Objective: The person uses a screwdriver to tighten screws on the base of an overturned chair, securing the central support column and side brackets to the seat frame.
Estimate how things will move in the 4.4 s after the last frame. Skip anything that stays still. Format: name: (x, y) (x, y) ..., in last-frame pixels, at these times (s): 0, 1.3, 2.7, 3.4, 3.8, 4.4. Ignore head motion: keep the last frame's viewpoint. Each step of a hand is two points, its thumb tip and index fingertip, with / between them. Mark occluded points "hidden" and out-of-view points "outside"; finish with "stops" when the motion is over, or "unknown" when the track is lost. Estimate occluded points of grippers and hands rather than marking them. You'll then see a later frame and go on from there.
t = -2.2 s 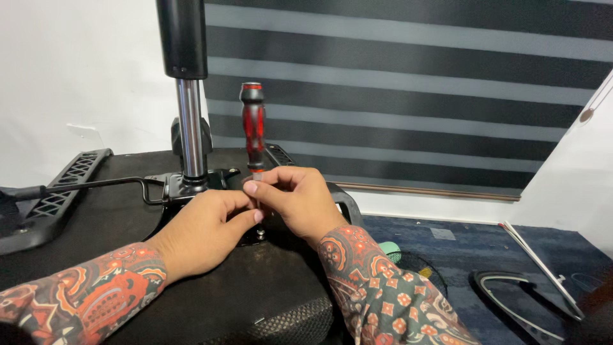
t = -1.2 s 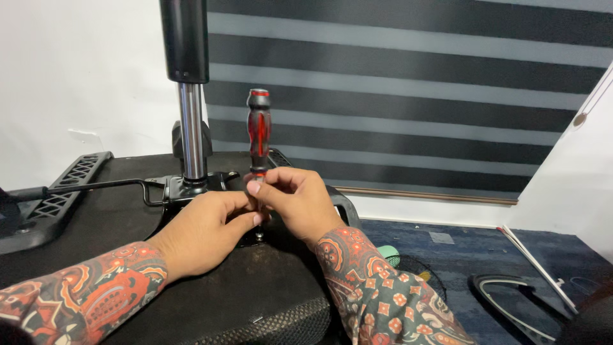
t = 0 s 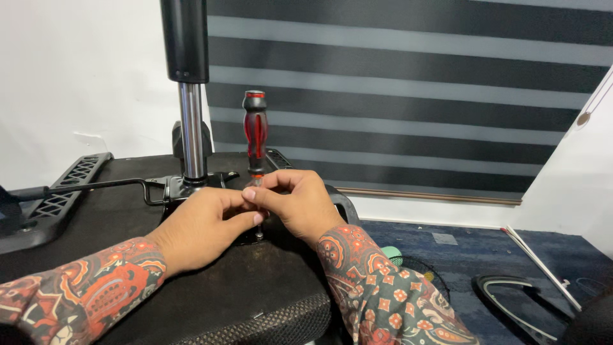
left hand: (262, 217)/(262, 217) (267, 219)/(270, 215) (256, 200)/(257, 201) (256, 205)/(265, 210) (261, 210)/(269, 216) (259, 214)/(267, 218)
right hand: (249, 193)/(253, 196) (249, 197)/(261, 203) (234, 152)/(225, 84) (269, 64)/(243, 98) (260, 87)/(260, 120) (244, 83)/(243, 113)

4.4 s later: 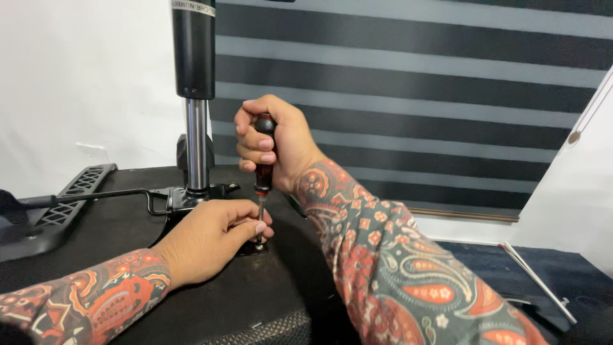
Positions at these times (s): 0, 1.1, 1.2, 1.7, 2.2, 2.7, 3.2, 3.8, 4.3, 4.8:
red and black screwdriver: (263, 178) hidden hidden (257, 179) (260, 176) (261, 177) (257, 172) (232, 175) (253, 177) (263, 211)
left hand: (260, 225)/(268, 229) (263, 231)/(267, 222) (262, 232)/(269, 224) (265, 232)/(260, 236) (263, 220)/(266, 223) (262, 223)/(266, 225) (251, 212)/(260, 216) (161, 163)/(174, 183) (132, 187)/(126, 187) (159, 212)/(141, 194)
right hand: (248, 98)/(246, 127) (281, 105)/(265, 128) (274, 102)/(256, 129) (239, 97)/(233, 129) (243, 97)/(229, 126) (257, 100)/(248, 128) (250, 92)/(243, 119) (259, 79)/(244, 107) (305, 108)/(278, 127) (291, 156)/(273, 176)

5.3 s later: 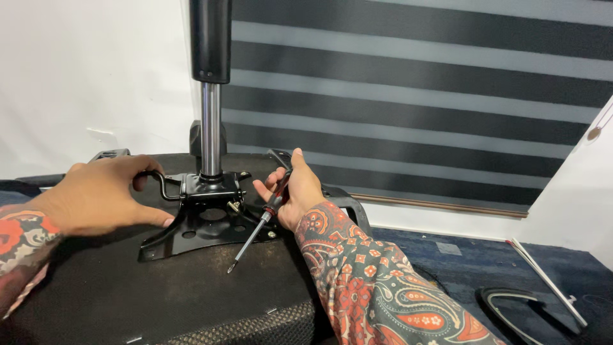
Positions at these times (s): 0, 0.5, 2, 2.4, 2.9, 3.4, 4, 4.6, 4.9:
red and black screwdriver: (274, 204) (235, 180) (199, 168) (227, 166) (317, 195) (308, 192) (251, 196) (177, 202) (170, 211)
left hand: (170, 223)/(151, 182) (172, 195)/(163, 170) (196, 228)/(143, 246) (196, 208)/(153, 222) (197, 210)/(158, 225) (197, 210)/(160, 226) (197, 211)/(160, 225) (178, 203)/(174, 215) (183, 204)/(174, 217)
right hand: (300, 151)/(282, 168) (285, 106)/(264, 130) (212, 62)/(200, 101) (230, 200)/(240, 194) (247, 229)/(240, 222) (245, 220)/(235, 216) (245, 215)/(241, 208) (169, 236)/(165, 230) (167, 248)/(158, 244)

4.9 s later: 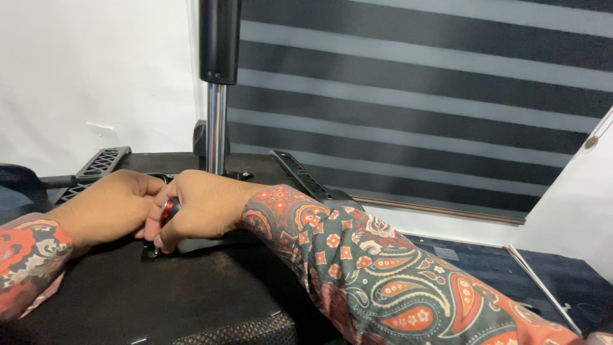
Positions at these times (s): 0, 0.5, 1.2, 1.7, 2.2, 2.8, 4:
red and black screwdriver: (171, 209) (162, 213) (163, 216) (229, 179) (258, 195) (259, 198) (176, 210)
silver screw: (239, 206) (239, 206) (239, 206) (239, 206) (239, 206) (243, 205) (163, 252)
left hand: (184, 202)/(175, 216) (173, 201)/(171, 213) (171, 196)/(165, 214) (193, 224)/(157, 245) (190, 223)/(155, 243) (196, 224)/(160, 246) (181, 184)/(179, 206)
right hand: (168, 246)/(159, 242) (157, 250)/(163, 252) (140, 252)/(165, 249) (213, 201)/(227, 205) (245, 217)/(260, 211) (248, 213)/(257, 209) (166, 248)/(162, 249)

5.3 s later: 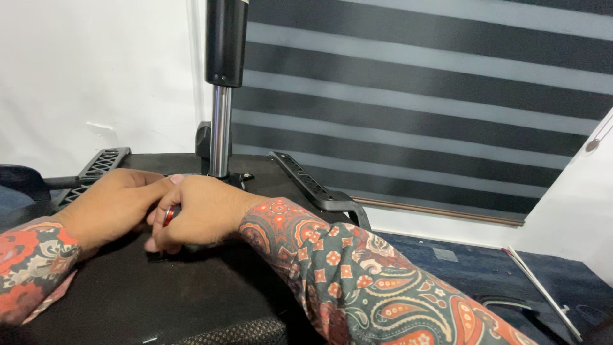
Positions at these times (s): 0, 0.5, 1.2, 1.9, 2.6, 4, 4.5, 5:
red and black screwdriver: (171, 215) (159, 218) (168, 213) (157, 218) (159, 218) (162, 154) (148, 160) (140, 156)
left hand: (179, 177)/(178, 203) (178, 182)/(182, 203) (176, 178)/(182, 200) (176, 171)/(179, 207) (176, 172)/(177, 204) (157, 252)/(168, 232) (159, 220)/(149, 223) (158, 215)/(151, 224)
right hand: (149, 246)/(162, 246) (144, 252)/(168, 237) (154, 250)/(161, 246) (138, 254)/(155, 239) (148, 254)/(166, 238) (131, 42)/(129, 79) (119, 65)/(116, 75) (107, 113)/(112, 106)

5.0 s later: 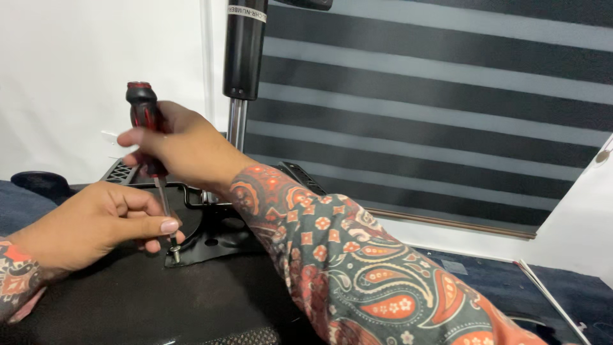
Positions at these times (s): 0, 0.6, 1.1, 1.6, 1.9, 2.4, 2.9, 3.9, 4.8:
red and black screwdriver: (156, 166) (164, 164) (173, 174) (162, 166) (168, 182) (176, 172) (172, 168) (167, 163) (173, 167)
left hand: (172, 224)/(164, 232) (173, 226)/(174, 239) (176, 216)/(180, 221) (175, 202)/(181, 222) (172, 208)/(177, 227) (179, 204)/(191, 219) (175, 207)/(191, 222) (168, 214)/(177, 222) (170, 222)/(180, 222)
right hand: (128, 125)/(132, 118) (126, 123)/(145, 122) (158, 72)/(155, 122) (134, 70)/(121, 111) (152, 74)/(148, 112) (138, 83)/(142, 116) (149, 92)/(150, 113) (144, 168)/(163, 148) (143, 183)/(164, 190)

